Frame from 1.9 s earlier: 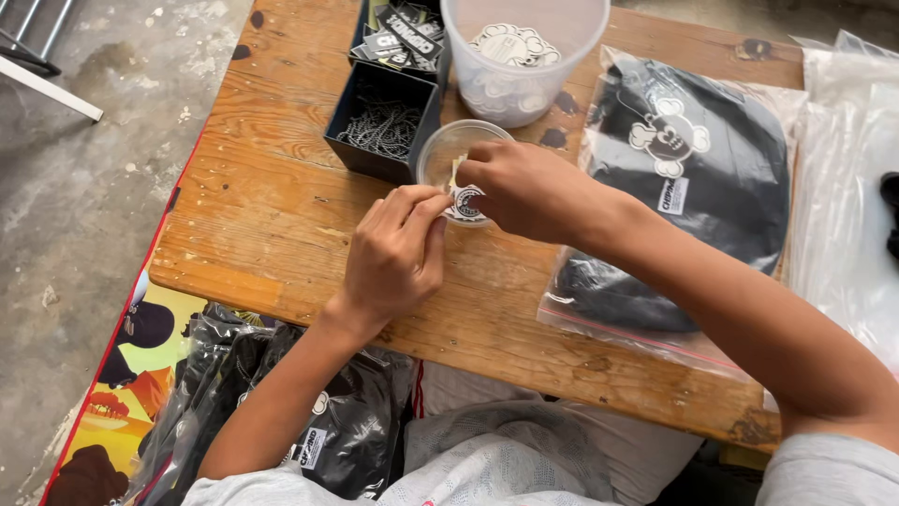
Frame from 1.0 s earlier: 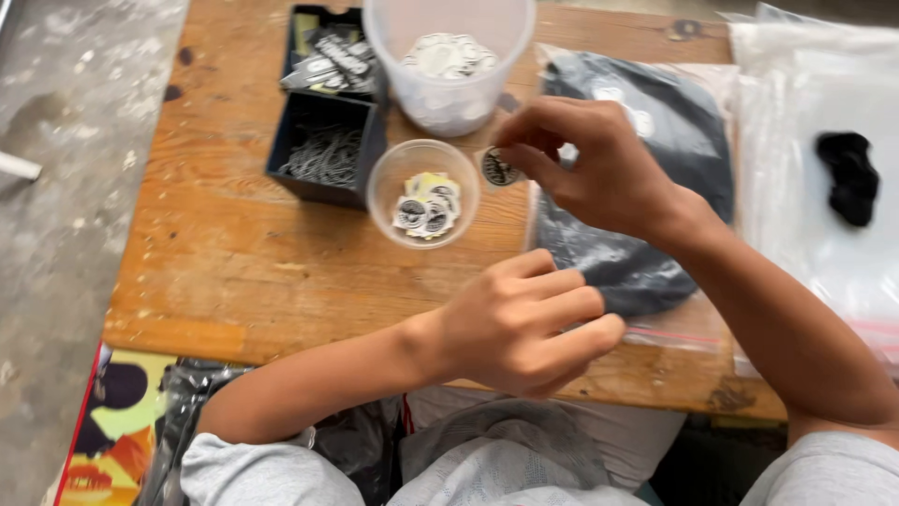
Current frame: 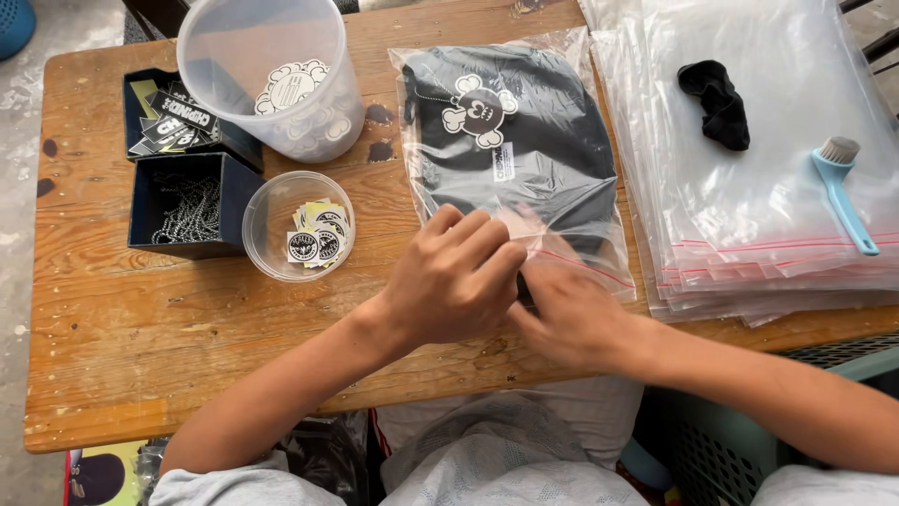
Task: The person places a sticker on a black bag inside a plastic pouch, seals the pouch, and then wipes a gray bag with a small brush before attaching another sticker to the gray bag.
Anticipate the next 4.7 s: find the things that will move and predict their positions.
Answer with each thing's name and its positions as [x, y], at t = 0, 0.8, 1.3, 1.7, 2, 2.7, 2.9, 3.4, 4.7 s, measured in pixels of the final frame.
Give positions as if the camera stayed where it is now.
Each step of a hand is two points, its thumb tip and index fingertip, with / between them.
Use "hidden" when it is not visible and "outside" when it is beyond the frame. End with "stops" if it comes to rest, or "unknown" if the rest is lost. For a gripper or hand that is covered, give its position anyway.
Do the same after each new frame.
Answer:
white sticker with round black logo: [538, 252] [489, 187] stops
left hand: [512, 267]/[511, 260] [495, 301]/[514, 267] [499, 277]/[505, 265] [500, 288]/[506, 275] [498, 305]/[506, 287] [501, 307]/[504, 284] [499, 310]/[502, 285] [509, 305]/[504, 286] [513, 302]/[505, 286]
right hand: [501, 296]/[520, 290] [634, 307]/[638, 301] [644, 281]/[639, 277] [642, 273]/[645, 282] [641, 282]/[642, 290] [627, 285]/[628, 292] [628, 286]/[626, 294] [622, 285]/[619, 291] [604, 284]/[604, 289]

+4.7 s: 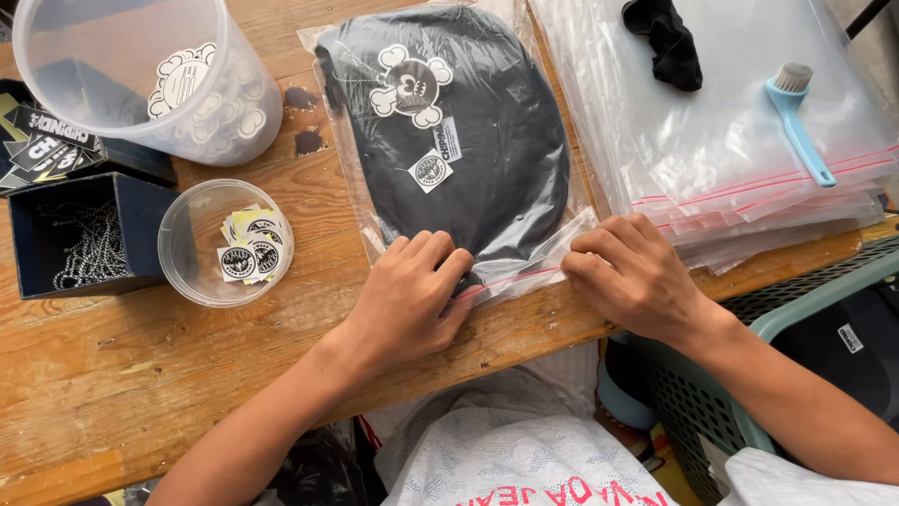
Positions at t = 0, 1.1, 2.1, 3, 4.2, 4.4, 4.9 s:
left hand: [475, 288]/[464, 273] [452, 313]/[448, 277] [459, 311]/[458, 273] stops
right hand: [566, 257]/[567, 263] [540, 270]/[541, 277] [534, 270]/[535, 272] [518, 277]/[516, 280] [508, 286]/[496, 285] [505, 285]/[503, 282] [494, 283]/[495, 282]

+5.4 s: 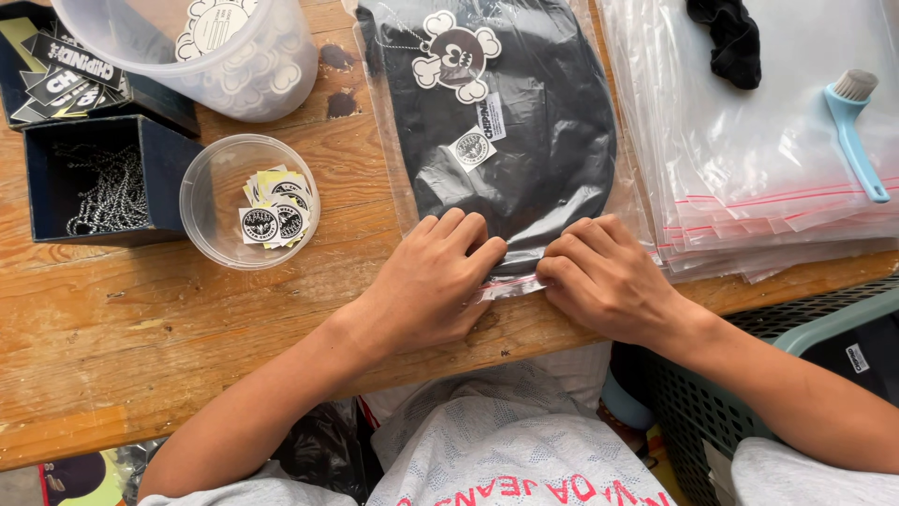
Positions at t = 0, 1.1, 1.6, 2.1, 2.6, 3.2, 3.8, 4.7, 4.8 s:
right hand: [538, 266]/[544, 267] [541, 264]/[534, 269] [542, 265]/[540, 270] [536, 267]/[533, 270] [534, 268]/[529, 267] [533, 272]/[530, 270] [526, 279]/[521, 276] [508, 283]/[512, 280] [510, 285]/[512, 283]

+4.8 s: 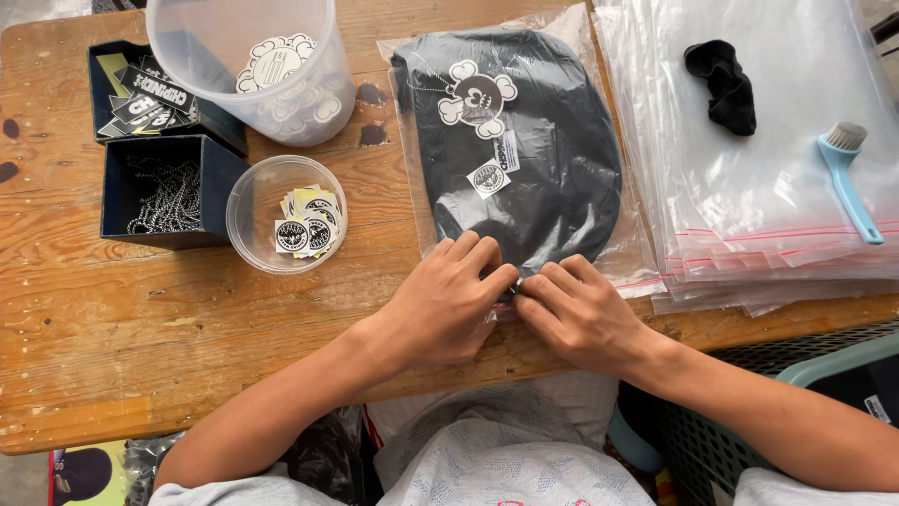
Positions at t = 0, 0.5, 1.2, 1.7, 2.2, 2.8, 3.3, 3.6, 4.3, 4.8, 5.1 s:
left hand: [485, 314]/[497, 286] [483, 315]/[494, 283] [475, 321]/[489, 288] [475, 322]/[488, 287] [471, 323]/[488, 288] [466, 326]/[491, 283] [461, 329]/[492, 281] [463, 337]/[506, 274] [438, 328]/[502, 282] stops
right hand: [518, 303]/[519, 302] [510, 306]/[524, 303] [504, 315]/[516, 314] [491, 318]/[505, 312] [490, 316]/[500, 310] [487, 315]/[503, 305] [490, 316]/[490, 310] [490, 320]/[483, 309] [483, 307]/[496, 311] [482, 310]/[486, 314] [477, 320]/[483, 317]

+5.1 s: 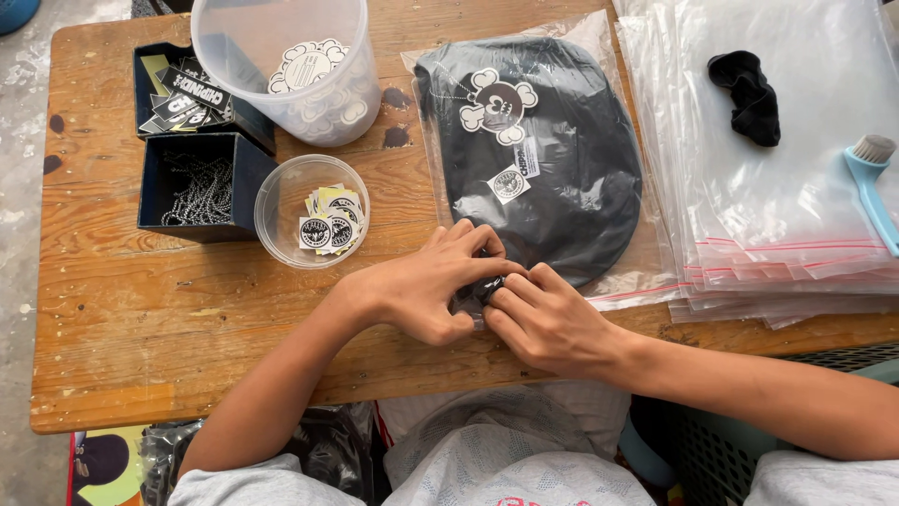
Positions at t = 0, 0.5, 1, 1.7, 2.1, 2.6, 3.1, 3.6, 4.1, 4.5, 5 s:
clear zip pouch with black bag: [531, 171] [515, 192] [541, 186] [608, 246] [571, 249] [553, 248] [549, 250] [551, 252] [553, 256] stops
white sticker with round black logo: [508, 184] [479, 196] [506, 180] [590, 194] hidden hidden hidden hidden hidden hidden hidden
left hand: [457, 325]/[515, 285] [539, 320]/[537, 275] [534, 296]/[508, 285] [602, 273]/[621, 215] [539, 246]/[524, 244] [559, 228]/[575, 155] [537, 242]/[555, 173] [545, 233]/[550, 170] [566, 201]/[589, 151] [561, 199]/[588, 159] [559, 202]/[588, 160]
right hand: [492, 320]/[498, 317] [541, 70]/[559, 36] [629, 71]/[657, 64] [749, 145]/[720, 137] [609, 243]/[575, 177] [531, 274]/[575, 176] [518, 284]/[553, 192] [516, 283]/[551, 195] [521, 299]/[531, 224] [533, 336]/[507, 277] [532, 338]/[503, 285]

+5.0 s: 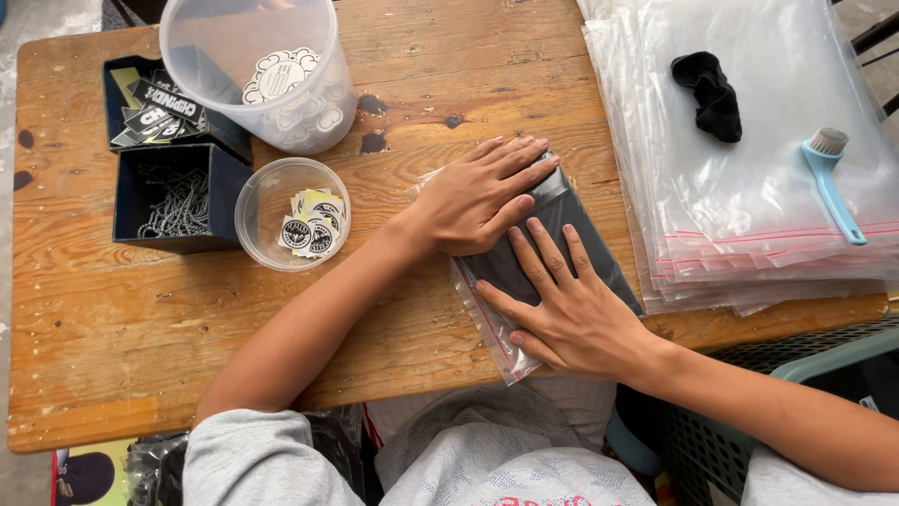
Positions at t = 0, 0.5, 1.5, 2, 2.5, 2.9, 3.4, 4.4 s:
left hand: [531, 203]/[558, 162] [503, 315]/[516, 305] stops
right hand: [510, 337]/[480, 287] [520, 224]/[519, 201] [412, 183]/[435, 186] [419, 185]/[440, 189] [419, 185]/[433, 188] [422, 182]/[438, 185] [421, 183]/[443, 187] [423, 191]/[443, 192]

